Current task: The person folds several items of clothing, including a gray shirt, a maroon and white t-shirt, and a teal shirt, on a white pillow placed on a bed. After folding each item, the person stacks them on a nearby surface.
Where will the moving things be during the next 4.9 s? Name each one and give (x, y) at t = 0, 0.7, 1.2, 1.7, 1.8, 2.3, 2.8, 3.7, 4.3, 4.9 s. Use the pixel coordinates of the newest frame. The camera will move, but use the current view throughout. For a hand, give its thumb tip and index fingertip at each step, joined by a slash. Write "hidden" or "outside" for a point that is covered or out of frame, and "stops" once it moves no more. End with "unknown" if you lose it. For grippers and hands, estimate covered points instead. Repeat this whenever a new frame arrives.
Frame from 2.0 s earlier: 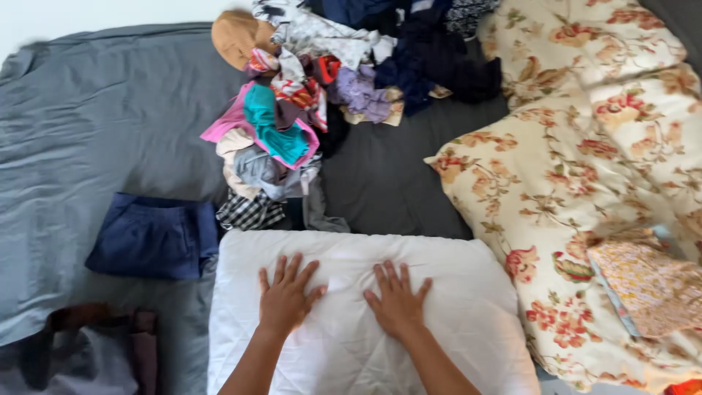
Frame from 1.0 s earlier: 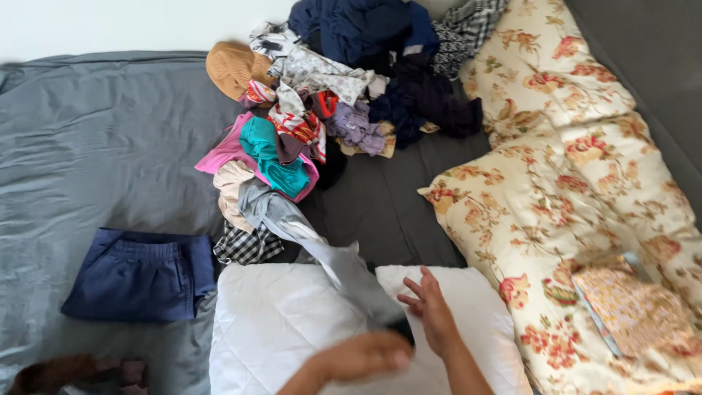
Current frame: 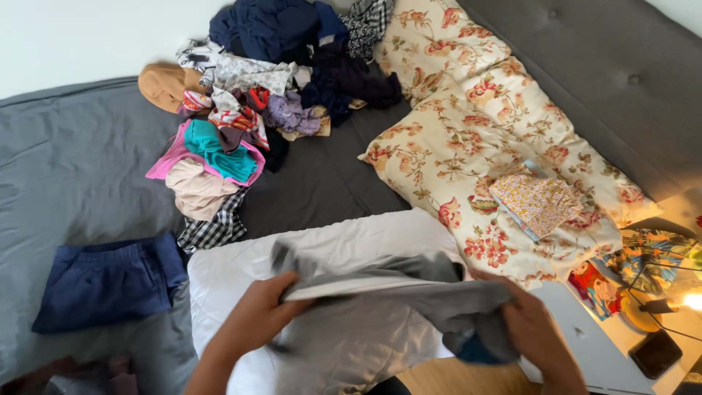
gray zip-collar shirt with white panels: (389, 294) (321, 283) (358, 289) (316, 295) (317, 295) (332, 290) (351, 280) (369, 310) (373, 301) (332, 290)
left hand: (306, 303)/(298, 294) (309, 346)/(295, 305) (236, 315)/(246, 295) (276, 329)/(271, 303) (264, 329)/(266, 305) (219, 324)/(226, 300) (237, 273)/(241, 258) outside (369, 336)/(360, 312) (236, 300)/(219, 282)
right hand: (507, 303)/(493, 281) (401, 299)/(413, 274) (446, 251)/(441, 242) (370, 311)/(376, 310) (379, 307)/(376, 312) (415, 290)/(397, 291) (469, 230)/(477, 217) (472, 342)/(479, 344) (404, 322)/(398, 297) (422, 281)/(425, 256)

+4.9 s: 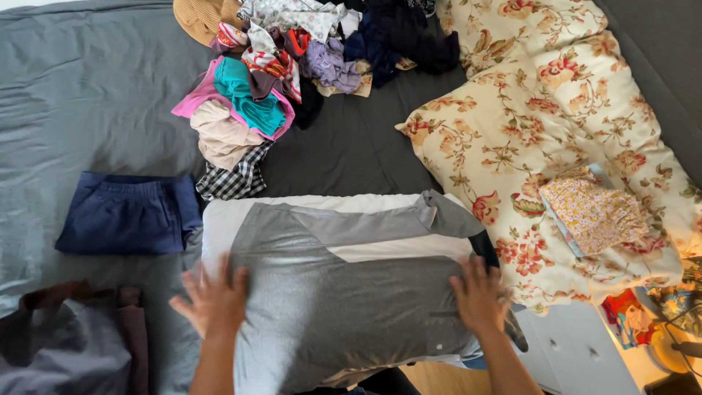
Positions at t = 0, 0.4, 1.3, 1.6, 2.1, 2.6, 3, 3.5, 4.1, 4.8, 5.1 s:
gray zip-collar shirt with white panels: (351, 287) (360, 253) (376, 225) (419, 205) (361, 239) (366, 289) (364, 293) (390, 303) (437, 183) (356, 264) (363, 288)
left hand: (251, 275)/(236, 253) (358, 252)/(354, 231) (422, 200)/(422, 191) (404, 193)/(397, 190) (418, 210)/(415, 190) (274, 275)/(243, 255) (235, 279)/(224, 291) (225, 249)/(233, 244) (136, 215)/(151, 196) (224, 322)/(215, 320) (230, 309)/(216, 304)
right hand: (444, 285)/(453, 259) (365, 252)/(365, 235) (467, 221)/(472, 222) (480, 207)/(481, 210) (486, 238)/(482, 239) (495, 275)/(497, 280) (498, 284)/(509, 287) (545, 252)/(544, 253) (661, 202)/(652, 191) (508, 301)/(517, 296) (452, 301)/(468, 277)

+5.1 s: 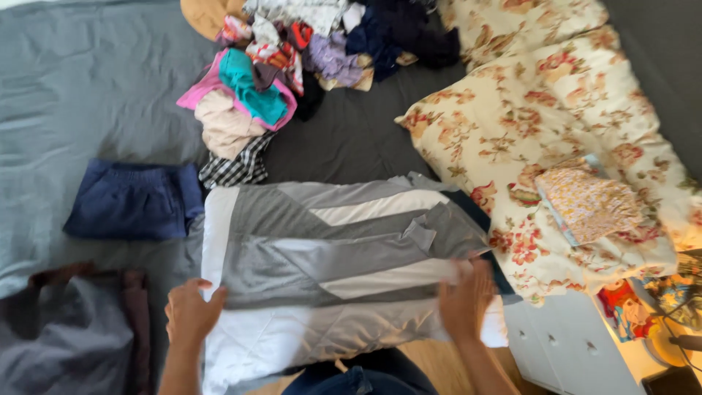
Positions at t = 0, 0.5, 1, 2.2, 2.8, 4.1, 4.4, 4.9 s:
gray zip-collar shirt with white panels: (353, 247) (353, 247) (360, 240) (353, 209) (339, 214) (360, 255) (349, 257) (361, 243)
left hand: (227, 294)/(214, 291) (238, 282)/(213, 268) (398, 237)/(385, 233) (321, 217)/(310, 205) (244, 202)/(252, 193) (257, 275)/(256, 255) (398, 265)/(395, 228) (404, 239)/(407, 222)
right hand: (441, 283)/(455, 258) (439, 270)/(444, 251) (438, 231)/(439, 221) (446, 209)/(446, 199) (407, 194)/(415, 198) (467, 268)/(461, 255) (466, 272)/(456, 265) (451, 237)/(451, 221)

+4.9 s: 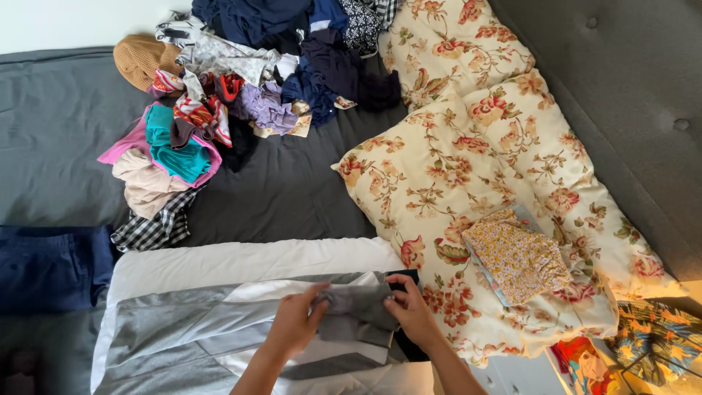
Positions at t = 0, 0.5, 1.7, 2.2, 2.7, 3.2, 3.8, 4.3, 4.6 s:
gray zip-collar shirt with white panels: (258, 327) (266, 331) (270, 332) (314, 319) (311, 319) (317, 307) (314, 316) (262, 317) (273, 321)
left hand: (326, 308)/(332, 287) (378, 336)/(378, 304) (173, 329)/(170, 324) (278, 346)/(280, 310) (230, 313)/(224, 286) (274, 325)/(267, 288) (257, 312)/(239, 316) (176, 298)/(163, 293) (224, 325)/(232, 294)
right hand: (385, 302)/(387, 282) (410, 273)/(416, 269) (264, 353)/(264, 318) (298, 319)/(303, 302) (318, 323)/(328, 287) (280, 326)/(289, 296) (279, 325)/(296, 291) (225, 325)/(240, 295) (281, 296)/(256, 292)

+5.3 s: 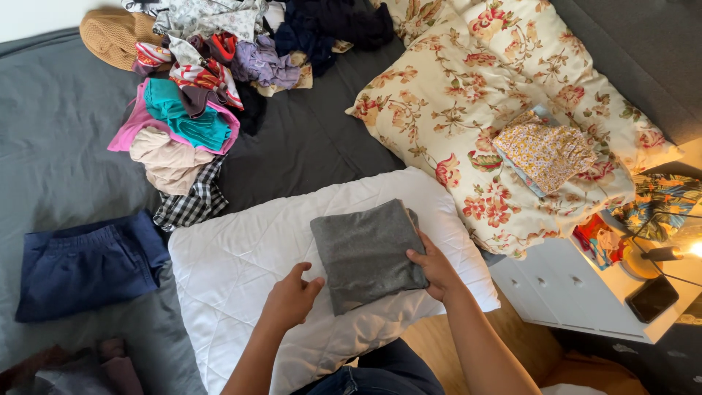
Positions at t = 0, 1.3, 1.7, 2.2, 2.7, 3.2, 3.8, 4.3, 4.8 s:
gray zip-collar shirt with white panels: (369, 256) (373, 236) (354, 235) (356, 268) (354, 270) (356, 271) (493, 312) outside outside
left hand: (323, 278)/(309, 267) (363, 258)/(356, 239) (377, 301)/(387, 288) (325, 277)/(309, 278) (319, 283)/(309, 295) (333, 283)/(330, 283) (483, 311)/(472, 278) outside outside
right hand: (407, 252)/(410, 231) (406, 216)/(378, 227) (431, 216)/(388, 225) (393, 265)/(404, 267) (393, 262)/(403, 263) (385, 268)/(384, 264) (540, 340)/(525, 300) outside outside

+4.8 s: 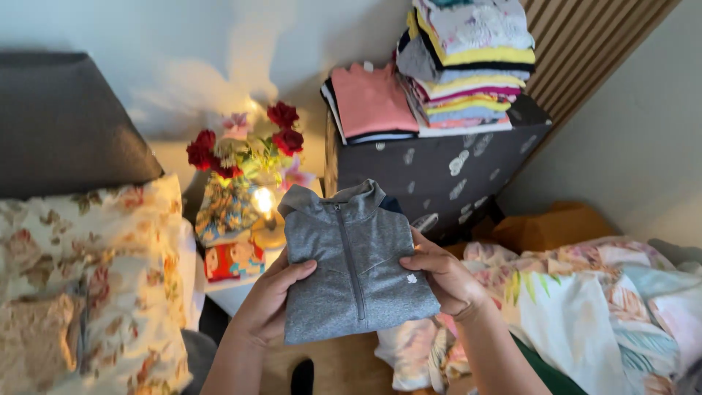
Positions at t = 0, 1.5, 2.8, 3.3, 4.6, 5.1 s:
gray zip-collar shirt with white panels: (353, 266) (379, 129) (379, 129) hidden hidden hidden
left hand: (312, 262)/(323, 235) (365, 128)/(341, 110) (231, 385)/(228, 378) outside outside outside
right hand: (402, 263)/(383, 222) (403, 123)/(400, 95) (271, 330)/(262, 329) outside outside outside

